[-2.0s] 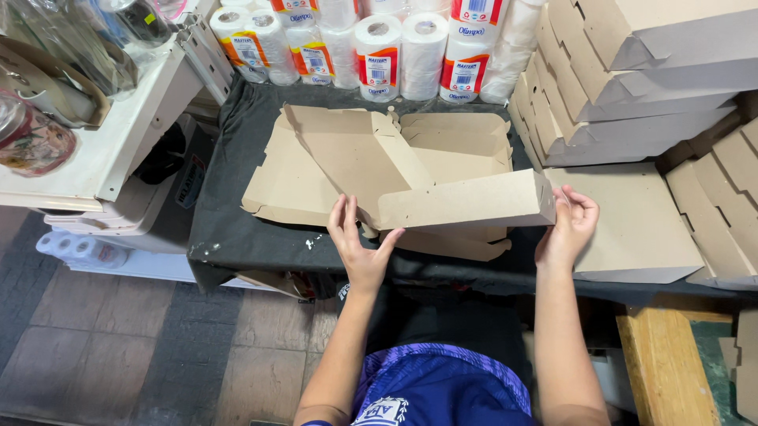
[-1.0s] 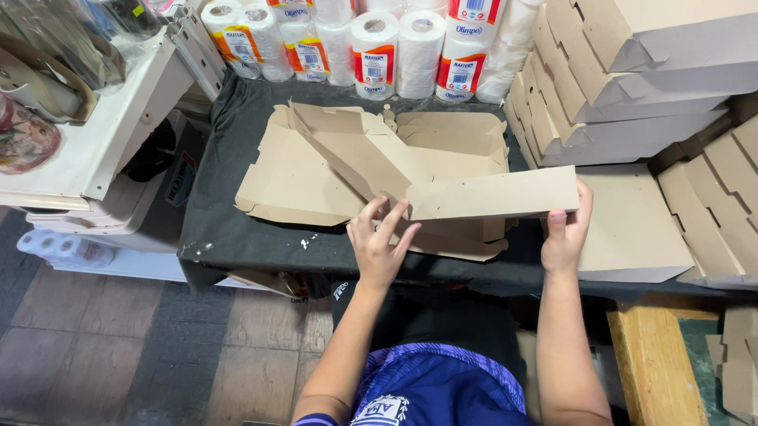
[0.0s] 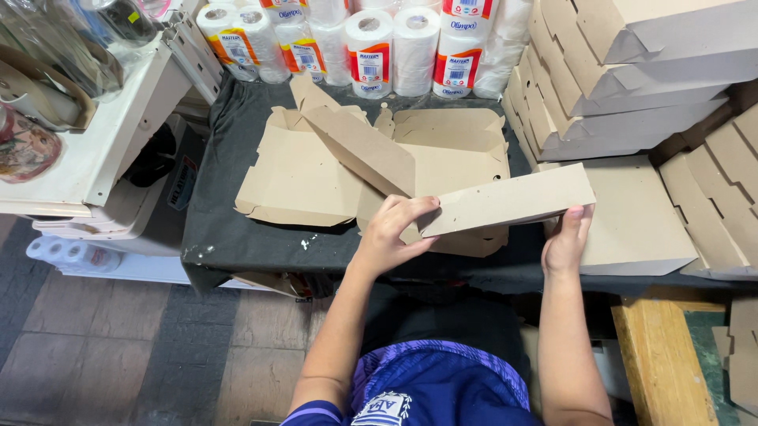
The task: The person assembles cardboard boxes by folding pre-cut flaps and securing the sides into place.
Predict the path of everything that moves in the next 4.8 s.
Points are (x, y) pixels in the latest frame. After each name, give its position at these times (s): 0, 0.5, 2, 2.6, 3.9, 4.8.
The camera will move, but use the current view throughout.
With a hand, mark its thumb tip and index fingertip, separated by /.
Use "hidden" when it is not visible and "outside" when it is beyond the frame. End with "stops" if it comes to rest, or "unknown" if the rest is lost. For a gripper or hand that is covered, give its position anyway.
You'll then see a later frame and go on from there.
brown cardboard pizza box: (450, 195) (449, 196) (446, 199) (446, 196) (445, 161) (410, 149)
left hand: (439, 233)/(439, 205) (437, 233)/(439, 211) (438, 237)/(433, 207) (431, 229)/(421, 192) (377, 219)/(351, 195) (364, 209)/(328, 187)
right hand: (574, 205)/(579, 179) (575, 203)/(584, 180) (570, 207)/(580, 182) (571, 208)/(565, 177) (489, 198)/(496, 174) (472, 213)/(508, 169)

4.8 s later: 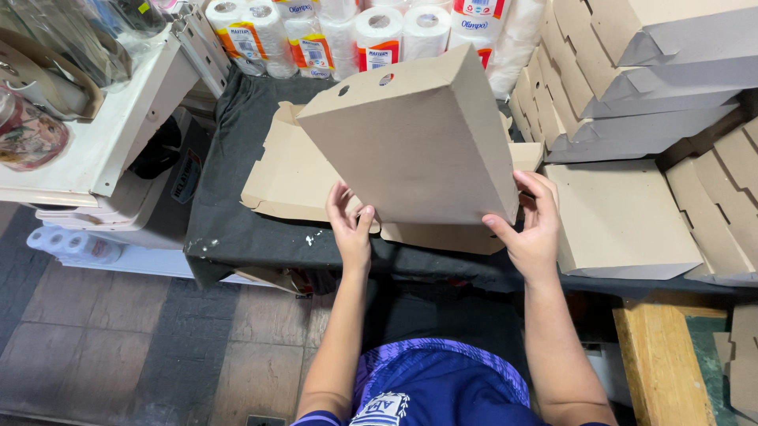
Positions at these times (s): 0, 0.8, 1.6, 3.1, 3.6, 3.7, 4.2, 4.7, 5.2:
brown cardboard pizza box: (420, 148) (418, 191) (420, 199) (424, 200) (426, 198) (426, 197) (428, 194) (425, 195) (406, 204)
left hand: (371, 207)/(336, 184) (420, 233)/(409, 201) (402, 247)/(389, 212) (413, 244)/(412, 200) (420, 243)/(417, 201) (420, 242)/(419, 200) (424, 240)/(429, 197) (412, 240)/(418, 201) (376, 241)/(388, 200)
right hand: (483, 214)/(520, 170) (427, 237)/(433, 198) (427, 239)/(444, 188) (443, 214)/(448, 205) (437, 241)/(445, 211) (437, 242)/(443, 212) (445, 242)/(451, 208) (470, 216)/(475, 196) (510, 160)/(531, 133)

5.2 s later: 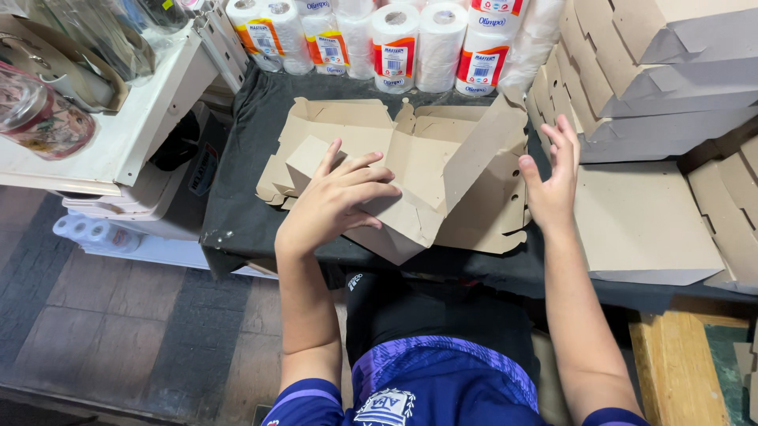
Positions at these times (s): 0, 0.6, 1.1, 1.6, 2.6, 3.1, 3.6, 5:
brown cardboard pizza box: (415, 195) (403, 193) (415, 195) (426, 192) (422, 186) (396, 158) (414, 141) (454, 170)
left hand: (384, 232)/(398, 192) (360, 224)/(373, 185) (373, 210)/(405, 198) (450, 259)/(445, 217) (427, 245)/(428, 199) (369, 202)/(358, 194) (321, 182)/(305, 179) (398, 176)/(385, 154)
right hand: (522, 154)/(544, 128) (500, 134)/(501, 109) (512, 142)/(522, 117) (524, 138)/(522, 121) (538, 138)/(517, 123) (509, 159)/(497, 145) (519, 158)/(519, 136) (539, 172)/(534, 145)

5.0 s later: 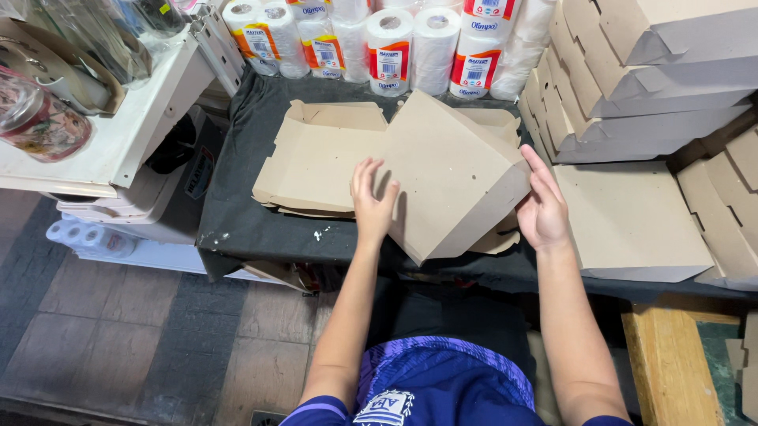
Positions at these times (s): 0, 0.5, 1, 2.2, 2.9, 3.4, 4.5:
brown cardboard pizza box: (450, 175) (435, 173) (430, 169) (423, 174) (422, 174) (426, 194) (430, 200)
left hand: (395, 181)/(382, 159) (476, 227)/(476, 183) (454, 231)/(473, 194) (451, 215)/(466, 193) (449, 218)/(458, 188) (429, 210)/(442, 166) (425, 206)/(445, 163)
right hand: (534, 176)/(529, 150) (500, 186)/(512, 144) (518, 154)/(506, 135) (487, 178)/(496, 161) (490, 186)/(495, 161) (478, 178)/(485, 125) (473, 181)/(482, 135)

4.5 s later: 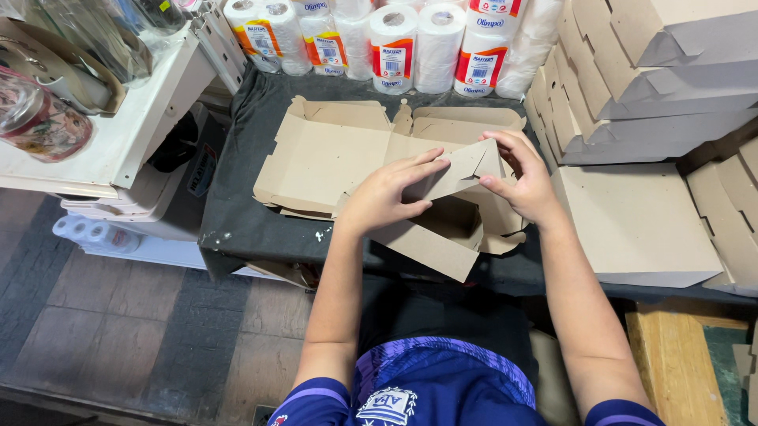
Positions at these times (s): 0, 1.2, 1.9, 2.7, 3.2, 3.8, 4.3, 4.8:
brown cardboard pizza box: (432, 199) (435, 179) (447, 149) (472, 161) (468, 177) (527, 212) (635, 235) (662, 229)
left hand: (428, 205)/(448, 161) (416, 194)/(412, 145) (379, 178)/(360, 136) (422, 204)/(399, 155) (411, 191)/(397, 153) (442, 199)/(437, 159) (531, 234)/(529, 189) (580, 275)/(586, 230)
right hand: (477, 179)/(486, 132) (482, 198)/(491, 141) (505, 186)/(549, 143) (533, 170)/(553, 142) (510, 185)/(542, 135) (560, 254)/(620, 211) (654, 290)/(678, 286) (620, 286)/(625, 267)

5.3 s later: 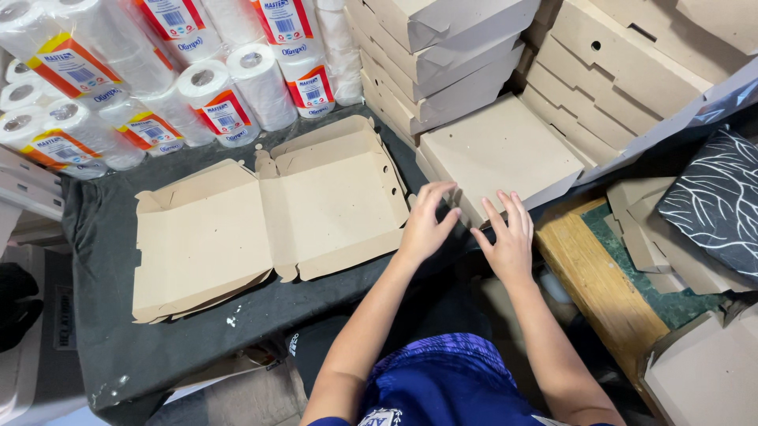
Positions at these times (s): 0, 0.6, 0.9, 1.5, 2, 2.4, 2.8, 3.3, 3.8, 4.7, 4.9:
left hand: (458, 211)/(456, 184) (451, 37)/outside (428, 11)/outside (437, 15)/outside (447, 43)/outside (409, 125)/(404, 89) (394, 259)/(389, 226) (388, 242)/(388, 238) (381, 233)/(382, 230) (396, 214)/(394, 213) (387, 217)/(390, 213)
right hand: (472, 228)/(484, 201) (457, 188)/(469, 160) (456, 187)/(465, 160) (451, 189)/(461, 161) (443, 197)/(449, 171) (415, 207)/(418, 182) (399, 217)/(397, 196) (398, 225)/(396, 203) (401, 227)/(403, 201) (396, 235)/(396, 217) (397, 234)/(395, 216)

